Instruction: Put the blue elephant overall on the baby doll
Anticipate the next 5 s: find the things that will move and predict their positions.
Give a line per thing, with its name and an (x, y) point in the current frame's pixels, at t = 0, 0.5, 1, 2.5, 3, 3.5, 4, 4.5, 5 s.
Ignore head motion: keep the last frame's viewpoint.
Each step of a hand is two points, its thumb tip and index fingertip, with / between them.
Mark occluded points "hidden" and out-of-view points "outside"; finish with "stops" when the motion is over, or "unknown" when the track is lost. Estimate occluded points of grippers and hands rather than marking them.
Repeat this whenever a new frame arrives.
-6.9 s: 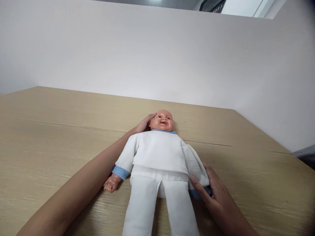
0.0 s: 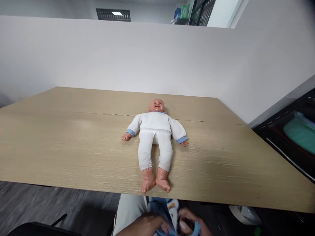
blue elephant overall: (168, 215) (197, 221) (165, 157) (155, 136) (157, 134) (158, 129) (156, 131) (160, 131) (168, 125)

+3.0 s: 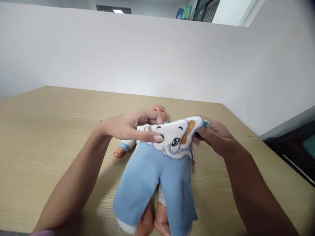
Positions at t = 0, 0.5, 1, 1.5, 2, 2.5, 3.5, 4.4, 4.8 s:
blue elephant overall: (158, 170) (161, 162) (157, 157) (163, 159) (174, 153) (174, 143) (159, 195) (157, 198) (154, 200)
left hand: (163, 146)/(160, 137) (159, 146)/(159, 127) (165, 130)/(165, 125) (161, 138)/(161, 136) (166, 122)/(166, 126) (157, 147)/(153, 140) (149, 187)/(146, 183) (141, 184)/(138, 190) (140, 190)/(136, 204)
right hand: (196, 127)/(188, 139) (183, 151)/(177, 143) (167, 159)/(160, 137) (171, 164)/(156, 140) (185, 171)/(168, 154) (186, 151)/(168, 145) (158, 193)/(158, 187) (151, 192)/(146, 186) (151, 192)/(149, 183)

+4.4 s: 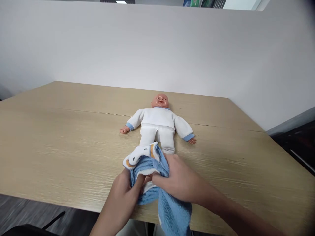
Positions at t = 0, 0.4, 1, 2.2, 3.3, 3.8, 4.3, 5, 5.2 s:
blue elephant overall: (157, 180) (156, 183) (156, 181) (166, 164) (175, 161) (172, 162) (173, 158) (171, 151) (173, 156)
left hand: (143, 168)/(141, 174) (142, 175)/(139, 187) (138, 172)/(141, 168) (156, 162)/(157, 143) (169, 165)/(170, 163) (174, 154)/(175, 153) (174, 171)/(174, 176) (171, 163)/(182, 151) (174, 156)/(177, 152)
right hand: (152, 174)/(148, 169) (152, 176)/(151, 168) (154, 175)/(151, 169) (174, 148)/(169, 142) (191, 143)/(182, 147) (189, 163)/(172, 147) (191, 169)/(175, 155) (180, 145)/(174, 139) (179, 155)/(179, 149)

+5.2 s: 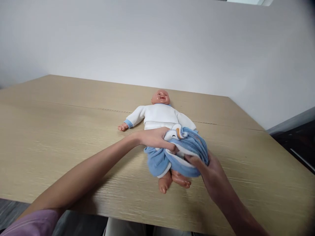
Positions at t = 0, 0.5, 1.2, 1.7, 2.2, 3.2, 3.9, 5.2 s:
blue elephant overall: (177, 154) (180, 175) (177, 172) (175, 169) (175, 162) (164, 153) (160, 150) (160, 147)
left hand: (178, 153)/(180, 150) (172, 178)/(175, 157) (172, 177)/(175, 153) (169, 176)/(177, 152) (170, 169)/(167, 160) (150, 133)/(149, 135) (147, 126)/(144, 127) (145, 123)/(143, 128)
right hand: (184, 153)/(183, 146) (183, 189)/(187, 181) (183, 182)/(181, 172) (176, 181)/(179, 170) (184, 172)/(184, 162) (178, 137)/(175, 136) (176, 132)/(177, 133) unknown

